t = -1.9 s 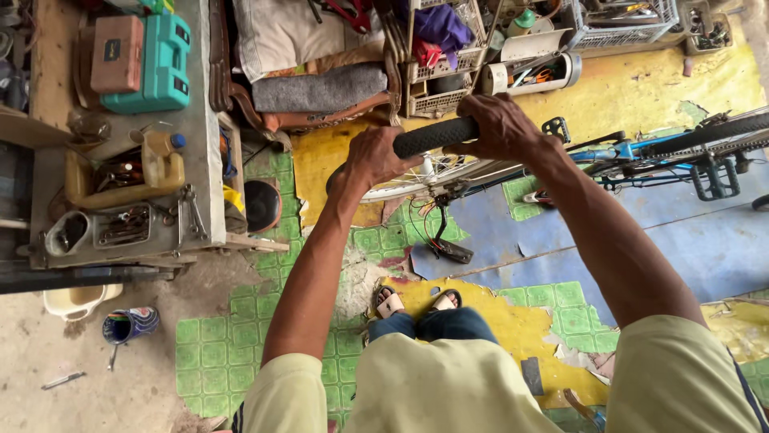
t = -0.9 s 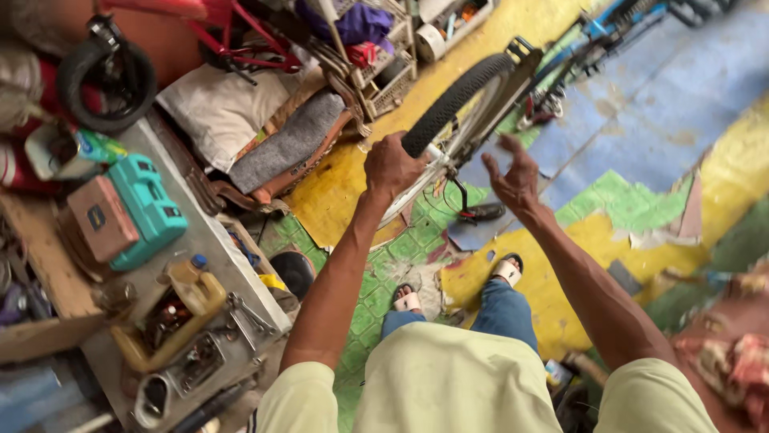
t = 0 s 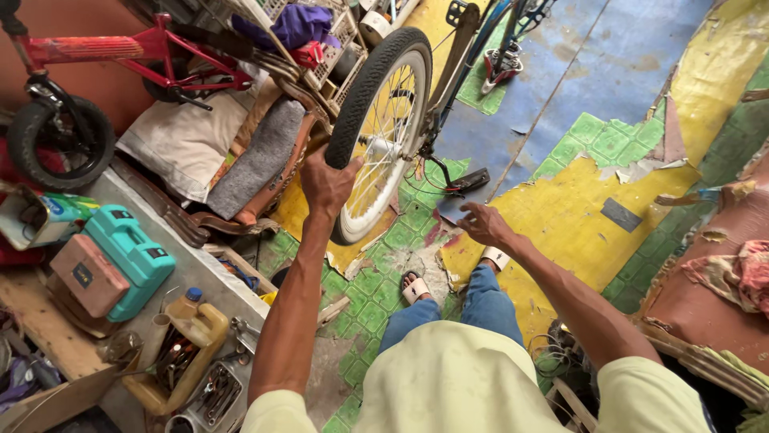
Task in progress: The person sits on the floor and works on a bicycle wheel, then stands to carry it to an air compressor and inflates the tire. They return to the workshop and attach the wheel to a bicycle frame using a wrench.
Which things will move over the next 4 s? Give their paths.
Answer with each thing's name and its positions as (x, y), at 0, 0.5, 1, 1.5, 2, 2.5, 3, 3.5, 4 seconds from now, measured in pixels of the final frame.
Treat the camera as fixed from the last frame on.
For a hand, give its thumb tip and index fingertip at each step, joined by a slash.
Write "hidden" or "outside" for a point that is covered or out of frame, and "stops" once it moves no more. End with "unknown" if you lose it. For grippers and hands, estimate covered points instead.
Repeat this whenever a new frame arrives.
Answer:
bicycle wheel with white rim and black tire: (380, 144) (355, 185) (338, 206) (338, 224) (348, 236) (352, 244) (353, 251) (353, 252) (351, 243)
left hand: (358, 159)/(346, 162) (333, 202)/(319, 199) (318, 222)/(307, 224) (323, 235)/(312, 237) (334, 245)/(323, 248) (335, 255)/(324, 257) (334, 266)/(324, 266) (334, 268)/(324, 265) (335, 258)/(324, 257)
right hand: (459, 222)/(462, 209) (464, 235)/(469, 225) (467, 233)/(473, 223) (477, 238)/(483, 229) (478, 242)/(484, 235) (471, 243)/(477, 233) (470, 247)/(475, 237) (465, 247)/(467, 237) (472, 237)/(476, 229)

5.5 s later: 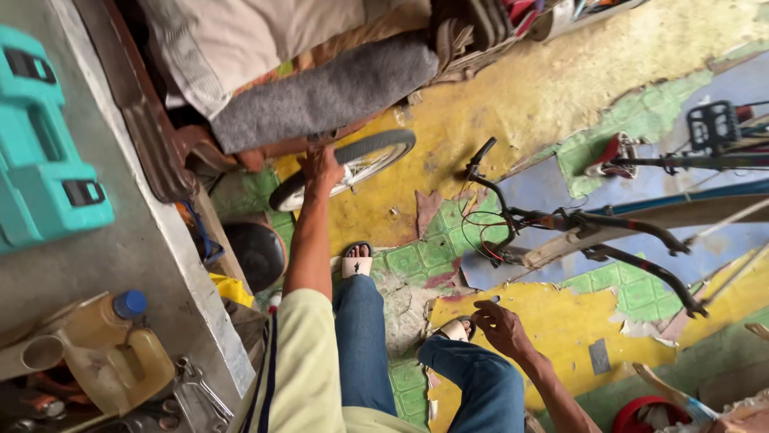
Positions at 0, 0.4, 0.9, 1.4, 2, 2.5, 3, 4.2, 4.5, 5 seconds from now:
bicycle wheel with white rim and black tire: (345, 171) (340, 154) (331, 156) stops
small steel open-end wrench: hidden hidden hidden hidden hidden hidden (179, 384) (436, 347) (504, 323) (508, 298)
small steel wrench: hidden hidden hidden (182, 425) outside outside outside (408, 355) (455, 337) (458, 236)
left hand: (343, 157)/(336, 133) (338, 153)/(324, 109) (328, 288)/(299, 275) (190, 432)/(167, 432) outside outside outside (420, 358)/(414, 362) (465, 347)/(457, 335) (497, 267)/(485, 262)
right hand: (473, 314)/(472, 299) (460, 311)/(456, 297) (417, 323)/(410, 308) (295, 412)/(281, 396) outside/(153, 428) (182, 411)/(169, 398) outside/(146, 421) (428, 360)/(421, 355) (496, 337)/(483, 330) (506, 313)/(498, 306)

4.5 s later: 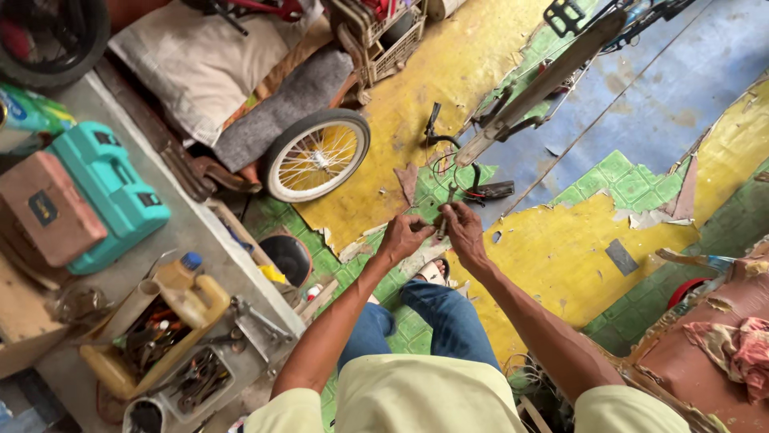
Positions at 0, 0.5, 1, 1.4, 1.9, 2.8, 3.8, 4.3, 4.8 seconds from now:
small steel open-end wrench: (449, 198) (469, 198) (467, 186) (472, 155) (477, 116) stops
small steel wrench: (425, 226) (410, 164) (462, 114) (480, 113) stops
left hand: (433, 229)/(428, 226) (446, 174)/(439, 177) (466, 118)/(468, 114) (474, 111)/(480, 111) (475, 111)/(484, 107) (478, 117)/(482, 108) stops
right hand: (446, 208)/(440, 212) (471, 208)/(466, 208) (471, 195)/(469, 186) (463, 148)/(461, 144) (471, 124)/(469, 121) (470, 130)/(469, 130) (468, 130)/(468, 127) (471, 130)/(469, 130) (471, 139)/(475, 132)

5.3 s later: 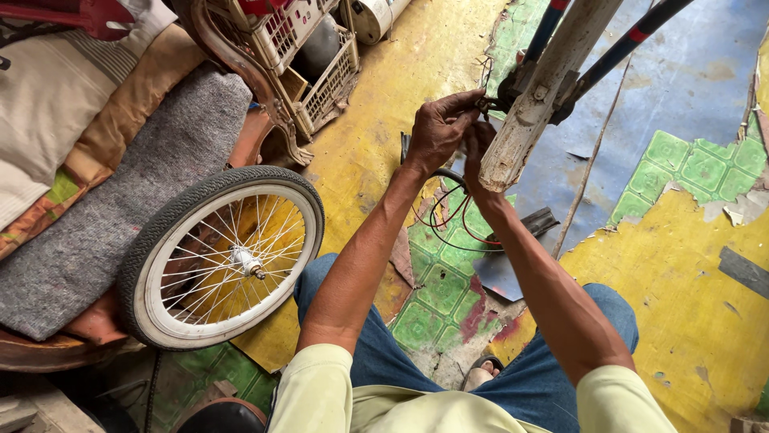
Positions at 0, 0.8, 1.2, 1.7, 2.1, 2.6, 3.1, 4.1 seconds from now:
small steel open-end wrench: (478, 119) (549, 165) (550, 152) (573, 119) (568, 138) (553, 159) (537, 142) hidden
left hand: (475, 113)/(481, 91) (485, 106)/(476, 103) (488, 102)/(479, 105) (494, 98)/(488, 107) (499, 100)/(492, 107) (499, 105)/(492, 109) (483, 100)/(491, 122) (482, 105)/(476, 109)
right hand: (469, 130)/(468, 123) (537, 166)/(544, 165) (550, 160)/(534, 140) (590, 134)/(586, 114) (569, 145)/(564, 139) (565, 158)/(555, 150) (551, 149)/(557, 150) (509, 156)/(499, 158)

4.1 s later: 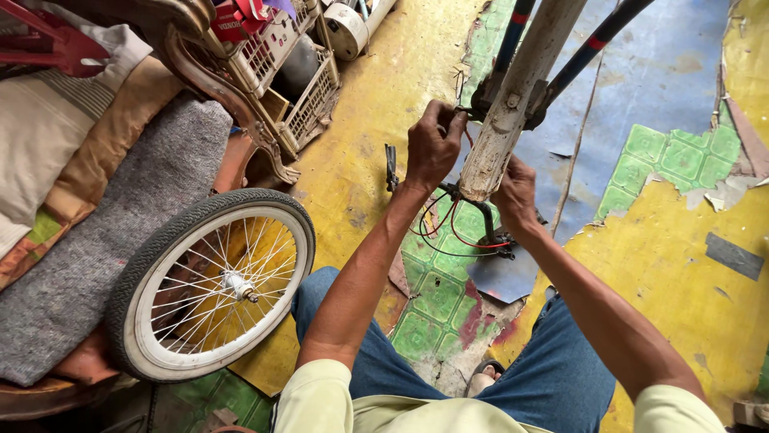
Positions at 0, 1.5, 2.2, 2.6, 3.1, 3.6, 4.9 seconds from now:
bicycle wheel with white rim and black tire: (220, 285) (220, 285) (220, 285) (220, 285) (220, 285) (209, 284) (294, 348)
small steel open-end wrench: hidden (519, 173) (466, 198) (408, 169) hidden hidden hidden
small steel wrench: (461, 109) (466, 113) (456, 114) (398, 174) (316, 171) (114, 296) outside
left hand: (463, 112)/(457, 116) (455, 99)/(463, 128) (466, 117)/(448, 119) (411, 169)/(403, 189) (321, 172)/(332, 181) (119, 308)/(136, 304) outside
right hand: (493, 159)/(484, 162) (510, 181)/(510, 191) (471, 204)/(473, 211) (414, 183)/(408, 180) (346, 177)/(350, 182) (179, 246)/(150, 209) (264, 343)/(253, 316)

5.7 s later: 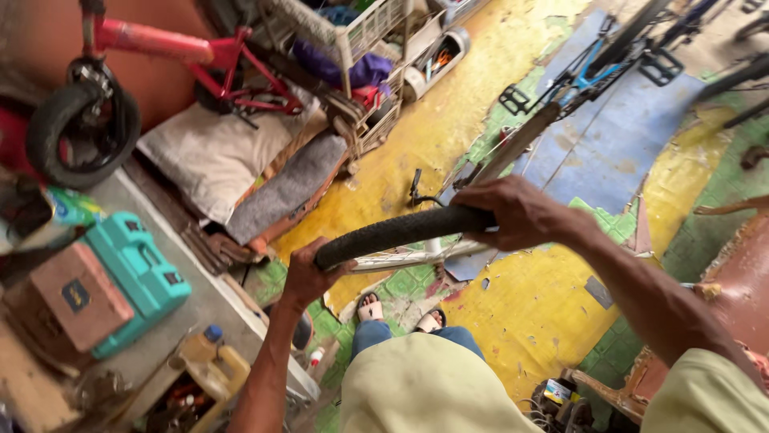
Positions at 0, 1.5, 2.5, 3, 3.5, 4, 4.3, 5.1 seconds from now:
bicycle wheel with white rim and black tire: (415, 244) (508, 165) (519, 165) (522, 157) (486, 187) (503, 204) stops
left hand: (353, 264)/(337, 254) (503, 206)/(486, 201) (508, 201)/(491, 195) (526, 193)/(503, 184) (460, 161)/(458, 168) (478, 175)/(481, 169) (477, 181)/(480, 174) (474, 181)/(478, 175)
right hand: (467, 231)/(456, 214) (568, 119)/(557, 92) (503, 204)/(506, 200) (504, 200)/(505, 200) (505, 202)/(504, 198) (511, 216)/(515, 219) stops

